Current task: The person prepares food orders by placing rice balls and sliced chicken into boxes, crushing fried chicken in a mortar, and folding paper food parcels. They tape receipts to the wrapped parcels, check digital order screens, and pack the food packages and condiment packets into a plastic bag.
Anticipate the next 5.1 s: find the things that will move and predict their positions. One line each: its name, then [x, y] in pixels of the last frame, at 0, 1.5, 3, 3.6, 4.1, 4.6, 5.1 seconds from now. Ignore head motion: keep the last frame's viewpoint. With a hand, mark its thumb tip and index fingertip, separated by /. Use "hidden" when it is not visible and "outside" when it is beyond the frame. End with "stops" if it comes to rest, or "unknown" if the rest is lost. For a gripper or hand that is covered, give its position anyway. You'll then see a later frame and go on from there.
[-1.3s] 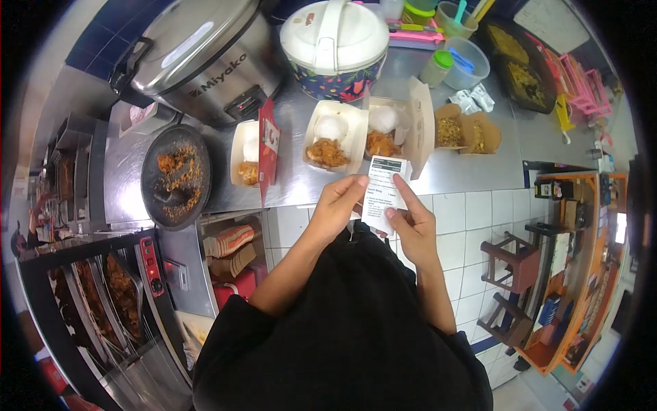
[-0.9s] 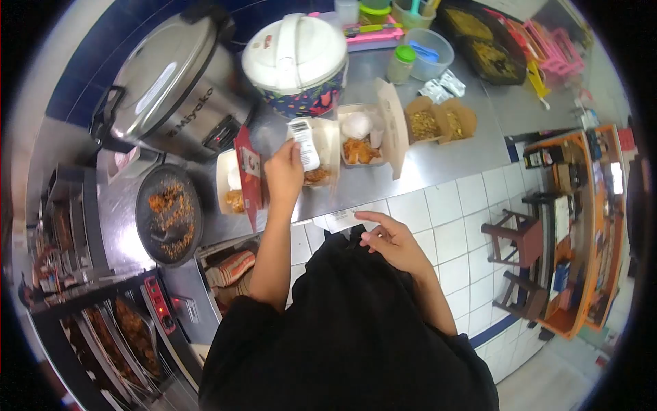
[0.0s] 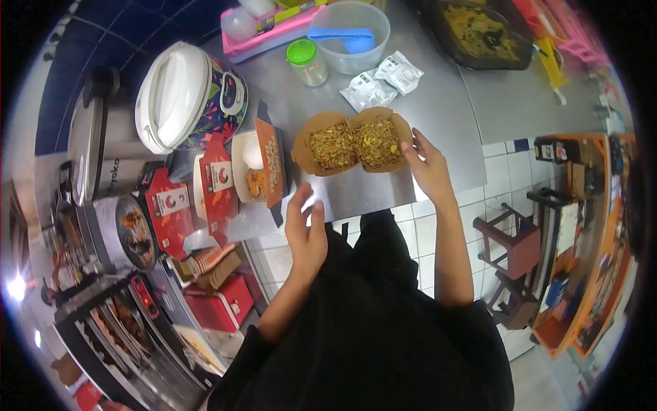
brown paper food box: [380, 141] [543, 99] [566, 103] [567, 102] stops
brown paper food box: [327, 145] [513, 93] stops
left hand: [314, 206]/[300, 188] [503, 97]/[488, 98] [558, 98]/[543, 88] [546, 103]/[533, 92] [559, 119]/[557, 113] [554, 109]/[550, 108] [552, 108]/[549, 107]
right hand: [408, 144]/[415, 131] [557, 108]/[550, 106] [556, 100]/[546, 90] [561, 105]/[556, 90] [558, 108]/[559, 101] stops

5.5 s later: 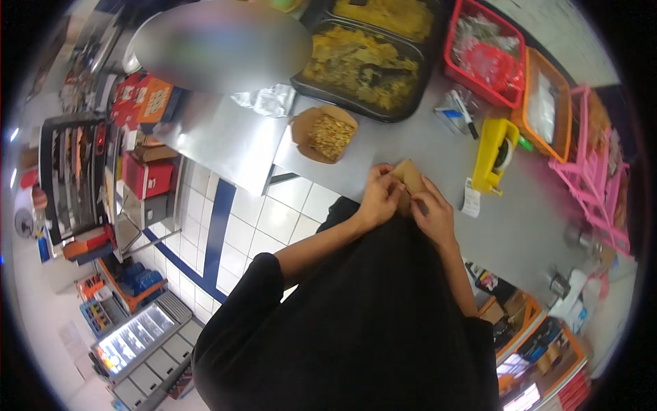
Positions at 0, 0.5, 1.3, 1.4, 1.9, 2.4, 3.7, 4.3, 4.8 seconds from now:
brown paper food box: [407, 182] [402, 180] [401, 181] [401, 181] [400, 180] [397, 184] [490, 229] [493, 218] [494, 218]
left hand: [400, 186]/[397, 183] [398, 186]/[395, 182] [396, 186]/[394, 182] [396, 187]/[394, 182] [394, 187]/[391, 181] [390, 190]/[387, 186] [468, 228]/[448, 230] [503, 211]/[495, 210] [475, 235]/[464, 238]
right hand: [415, 200]/[418, 194] [410, 199]/[415, 198] [408, 201]/[411, 197] [407, 200]/[411, 196] [408, 199]/[412, 191] [406, 201]/[409, 195] [487, 252]/[508, 218] [490, 236]/[507, 202] [495, 240]/[510, 200]

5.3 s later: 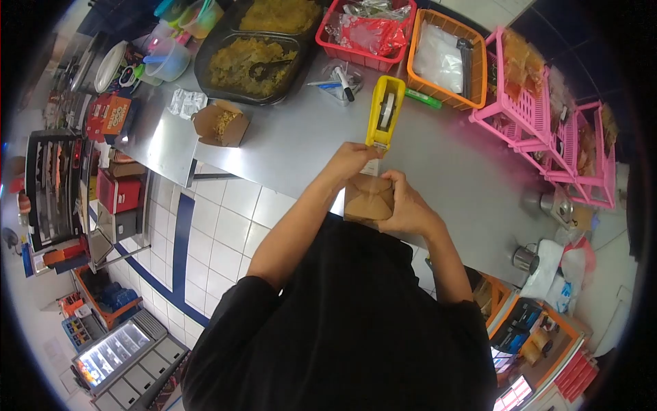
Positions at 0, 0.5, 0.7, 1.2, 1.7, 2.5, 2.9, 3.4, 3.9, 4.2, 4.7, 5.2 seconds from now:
brown paper food box: [369, 197] [364, 203] [333, 218] [289, 161] [279, 146] [302, 149] stops
thin pale pen: [321, 83] [321, 83] [321, 83] [321, 83] [316, 80] [283, 150] [286, 154] stops
left hand: [379, 150]/[378, 155] [367, 161]/[362, 161] [338, 182]/[336, 184] [258, 160]/[258, 153] [268, 153]/[262, 141] [302, 139]/[300, 139] [305, 146]/[299, 144] [307, 145]/[302, 142] [307, 149]/[302, 147] stops
right hand: [379, 223]/[387, 173] [374, 224]/[379, 180] [349, 238]/[342, 203] [294, 188]/[304, 162] [306, 81]/[313, 75] [310, 154]/[318, 135] stops

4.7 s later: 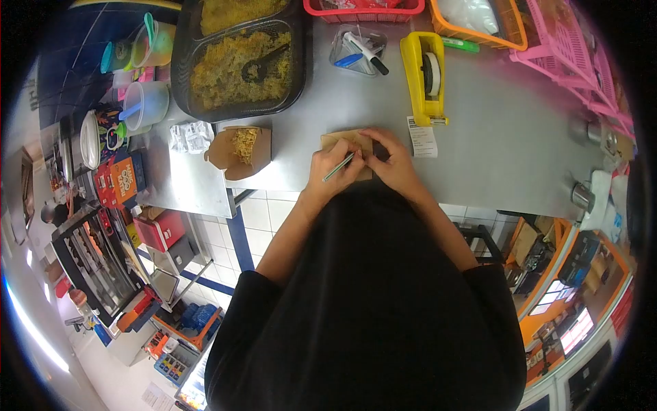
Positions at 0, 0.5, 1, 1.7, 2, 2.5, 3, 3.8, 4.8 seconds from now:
brown paper food box: [349, 152] [349, 152] [349, 152] [342, 158] [461, 167] [495, 170] stops
brown paper food box: [240, 151] [240, 151] [240, 151] [240, 151] [240, 151] [293, 145] [320, 146] [312, 159] [318, 161]
thin pale pen: [338, 166] [341, 165] [343, 167] [307, 145] [332, 95] stops
left hand: [360, 151]/[353, 151] [363, 153]/[355, 151] [364, 157]/[358, 153] [301, 144]/[296, 125] [221, 177]/[214, 170] [243, 150]/[274, 136] [283, 163]/[293, 153] [273, 158]/[295, 147] [304, 163]/[295, 150]
right hand: [366, 156]/[363, 132] [365, 155]/[364, 131] [372, 157]/[363, 132] [356, 180]/[332, 140] [437, 192]/[470, 151] [361, 151]/[363, 135] [362, 120]/[357, 122] [328, 160]/[342, 127] [329, 164]/[319, 148]

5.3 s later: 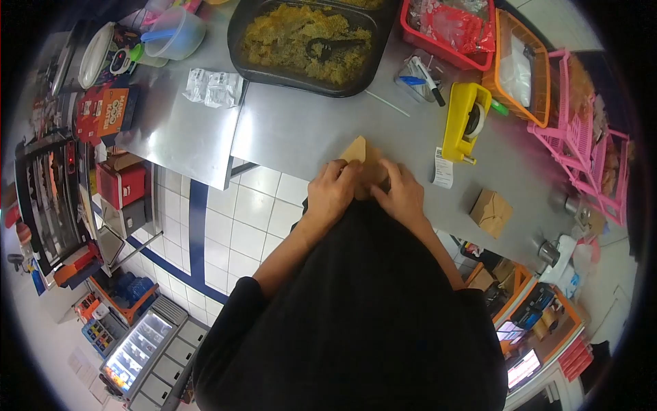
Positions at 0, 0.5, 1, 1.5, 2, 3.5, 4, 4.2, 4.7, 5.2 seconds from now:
brown paper food box: [362, 166] [357, 162] [357, 162] [358, 162] [356, 161] [376, 175] [457, 184] [462, 212] [459, 206] [450, 202]
white printed order receipt: [442, 169] [442, 169] [442, 169] [442, 169] [442, 169] [442, 169] [442, 169] [442, 169] [448, 195] [449, 201]
left hand: [356, 171]/[355, 163] [351, 167]/[353, 160] [353, 167]/[353, 159] [352, 165]/[351, 158] [353, 166]/[352, 159] [343, 125]/[344, 120] [469, 149]/[462, 151] [457, 150]/[448, 152] [454, 199]/[446, 197] [448, 200]/[432, 192]
right hand: [371, 188]/[376, 172] [365, 171]/[369, 163] [365, 171]/[370, 164] [365, 171]/[368, 164] [364, 170]/[368, 163] [397, 197]/[397, 157] [459, 210]/[480, 174] [465, 233]/[484, 195] [453, 227]/[473, 197] [452, 229]/[463, 201]

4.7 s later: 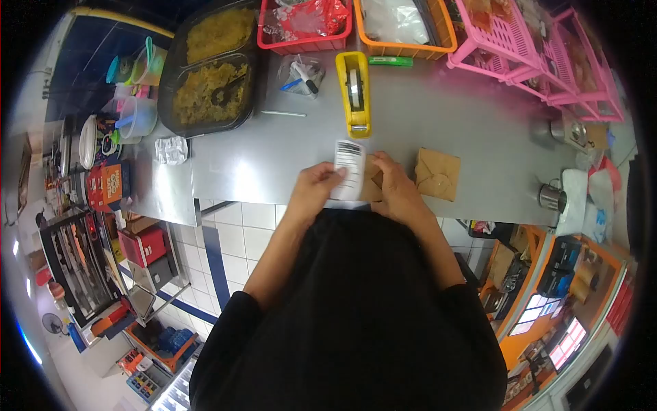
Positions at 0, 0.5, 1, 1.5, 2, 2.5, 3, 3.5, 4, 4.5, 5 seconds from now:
brown paper food box: [371, 179] [359, 178] [354, 162] [352, 159] [352, 158] [351, 163] [354, 159] [354, 164] [356, 177] [355, 196] [353, 194]
white printed order receipt: [348, 171] [358, 177] [353, 161] [351, 159] [352, 158] [352, 164] [357, 158] [356, 163] [357, 176] [356, 193] [353, 191]
left hand: [348, 172]/[346, 173] [350, 176]/[332, 174] [362, 113]/[364, 121] [358, 196]/[359, 199] [353, 182]/[349, 181] [315, 139]/[311, 140] [339, 140]/[332, 134] [347, 152]/[333, 139] [345, 148]/[348, 149] [352, 171]/[352, 170] [359, 151]/[363, 152]
right hand: [376, 203]/[377, 162] [373, 205]/[369, 171] [371, 187]/[363, 155] [368, 183]/[364, 153] [366, 181]/[370, 140] [360, 188]/[368, 143] [352, 192]/[387, 140] [357, 192]/[370, 137] [357, 160]/[367, 148] [365, 172]/[366, 167] [366, 174]/[369, 165]

